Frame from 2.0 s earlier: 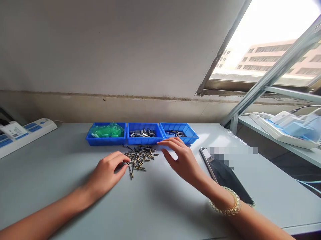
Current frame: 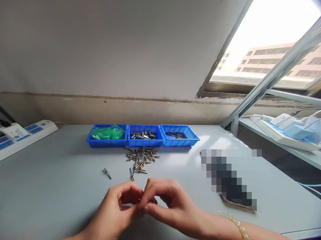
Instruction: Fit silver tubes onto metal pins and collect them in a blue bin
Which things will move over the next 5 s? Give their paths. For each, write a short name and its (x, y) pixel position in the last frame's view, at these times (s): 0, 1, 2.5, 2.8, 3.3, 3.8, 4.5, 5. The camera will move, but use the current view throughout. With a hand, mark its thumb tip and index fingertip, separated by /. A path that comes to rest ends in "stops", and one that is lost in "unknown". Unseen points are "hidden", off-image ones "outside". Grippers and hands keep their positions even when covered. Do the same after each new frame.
metal pin with silver tube: (107, 173) hidden (115, 193) (137, 183) (144, 185) (142, 186) (145, 182) (148, 180)
left hand: (155, 208)/(149, 206) (140, 188)/(142, 193) (111, 192)/(117, 198) (132, 184)/(136, 188) (144, 188)/(143, 190) (143, 193)/(141, 190) (155, 213)/(145, 213) (138, 188)/(143, 184)
right hand: (142, 208)/(138, 213) (148, 189)/(144, 192) (172, 151)/(162, 145) (147, 185)/(140, 175) (147, 184)/(147, 191) (145, 189)/(144, 192) (143, 210)/(140, 208) (145, 180)/(145, 182)

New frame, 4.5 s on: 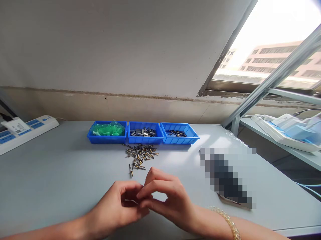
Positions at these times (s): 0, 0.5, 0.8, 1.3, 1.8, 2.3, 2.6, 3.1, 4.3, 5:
metal pin with silver tube: (144, 177) (146, 175) (175, 123) hidden hidden hidden hidden hidden hidden hidden
metal pin with silver tube: (131, 170) (131, 170) (131, 170) (124, 164) (142, 180) (140, 176) (140, 177) (143, 180) (154, 174) hidden
metal pin with silver tube: hidden hidden hidden hidden hidden hidden hidden (137, 192) (137, 192) (140, 173)
left hand: (152, 206)/(143, 206) (137, 183)/(142, 179) (131, 171)/(133, 167) (123, 164)/(126, 169) (140, 184)/(142, 188) (136, 178)/(135, 181) (136, 179)/(137, 183) (139, 186)/(142, 183) (132, 185)/(134, 185) (133, 175)/(136, 182)
right hand: (141, 203)/(138, 202) (144, 175)/(144, 177) (179, 129)/(173, 126) (164, 148)/(158, 149) (143, 180)/(142, 185) (143, 180)/(144, 181) (144, 180)/(144, 183) (144, 182)/(144, 185) (163, 178)/(164, 182) (145, 179)/(143, 181)

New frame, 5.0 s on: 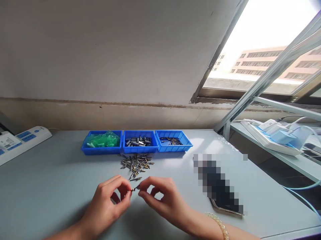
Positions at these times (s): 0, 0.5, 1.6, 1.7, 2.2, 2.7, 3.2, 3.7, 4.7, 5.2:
metal pin with silver tube: (135, 179) (135, 179) (135, 179) (135, 179) (135, 179) (135, 179) (136, 182) (135, 189) (138, 183) (138, 188)
left hand: (128, 190)/(130, 198) (130, 196)/(132, 202) (142, 204)/(138, 206) (147, 215)/(139, 216) (129, 198)/(139, 192) (130, 182)/(133, 187) (130, 181)/(131, 190) (140, 188)/(136, 191) (132, 187)/(132, 188) unknown
right hand: (140, 194)/(138, 196) (140, 192)/(138, 196) (137, 199)/(134, 204) (133, 214)/(130, 219) (135, 194)/(138, 194) (165, 149)/(158, 146) (145, 189)/(139, 186) (137, 194)/(136, 196) (139, 186)/(140, 188) (135, 204)/(137, 209)

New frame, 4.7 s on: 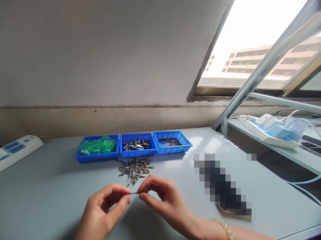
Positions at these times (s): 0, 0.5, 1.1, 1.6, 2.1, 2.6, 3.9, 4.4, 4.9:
metal pin with silver tube: (135, 193) (136, 199) (136, 208) (135, 204) hidden hidden hidden hidden hidden
metal pin with silver tube: hidden hidden hidden hidden hidden (125, 180) (135, 196) (135, 199) (159, 146)
right hand: (138, 195)/(139, 197) (133, 219)/(136, 223) (136, 205)/(135, 210) (132, 209)/(135, 209) (169, 141)/(161, 136) (141, 186)/(137, 175) (138, 195)/(141, 203) (136, 199)/(138, 203) (165, 147)/(159, 147)

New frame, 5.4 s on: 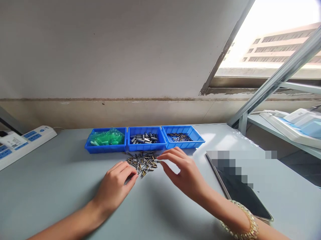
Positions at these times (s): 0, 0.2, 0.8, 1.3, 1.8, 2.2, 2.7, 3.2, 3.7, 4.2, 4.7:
metal pin with silver tube: (138, 173) (132, 171) (137, 174) (143, 188) (143, 191) (143, 194) (144, 196) (172, 135) hidden hidden hidden
metal pin with silver tube: hidden hidden hidden hidden hidden hidden hidden hidden (138, 170) (147, 188) hidden
left hand: (133, 173)/(137, 179) (128, 170)/(132, 175) (130, 179)/(131, 180) (138, 190)/(138, 196) (151, 212)/(149, 208) (137, 193)/(139, 200) (142, 200)/(144, 203) (129, 178)/(139, 173) (134, 173)/(141, 177) (138, 193)/(143, 197) (151, 209)/(150, 206)
right hand: (163, 161)/(156, 162) (158, 177)/(153, 180) (155, 177)/(148, 173) (148, 188)/(147, 189) (143, 207)/(145, 211) (142, 199)/(143, 203) (146, 196)/(146, 202) (176, 139)/(171, 135) (167, 157)/(160, 157) (149, 188)/(148, 189) (145, 209)/(144, 211)

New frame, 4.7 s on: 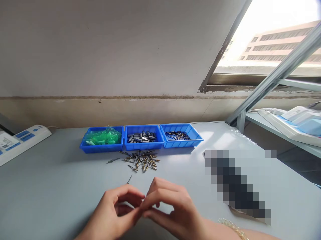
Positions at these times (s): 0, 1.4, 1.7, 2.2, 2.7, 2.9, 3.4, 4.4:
metal pin with silver tube: (129, 181) (129, 181) (129, 180) (142, 196) (134, 204) (141, 199) hidden hidden
left hand: (148, 211)/(147, 207) (129, 187)/(135, 176) (127, 181)/(133, 184) (136, 195)/(135, 194) (145, 204)/(148, 211) (144, 205)/(145, 196) (148, 216)/(152, 202) (110, 160)/(117, 157)
right hand: (142, 212)/(141, 214) (177, 139)/(170, 132) (168, 150)/(161, 147) (141, 199)/(139, 201) (143, 205)/(136, 211) (149, 194)/(145, 202) (143, 206)/(141, 217) (174, 139)/(169, 133)

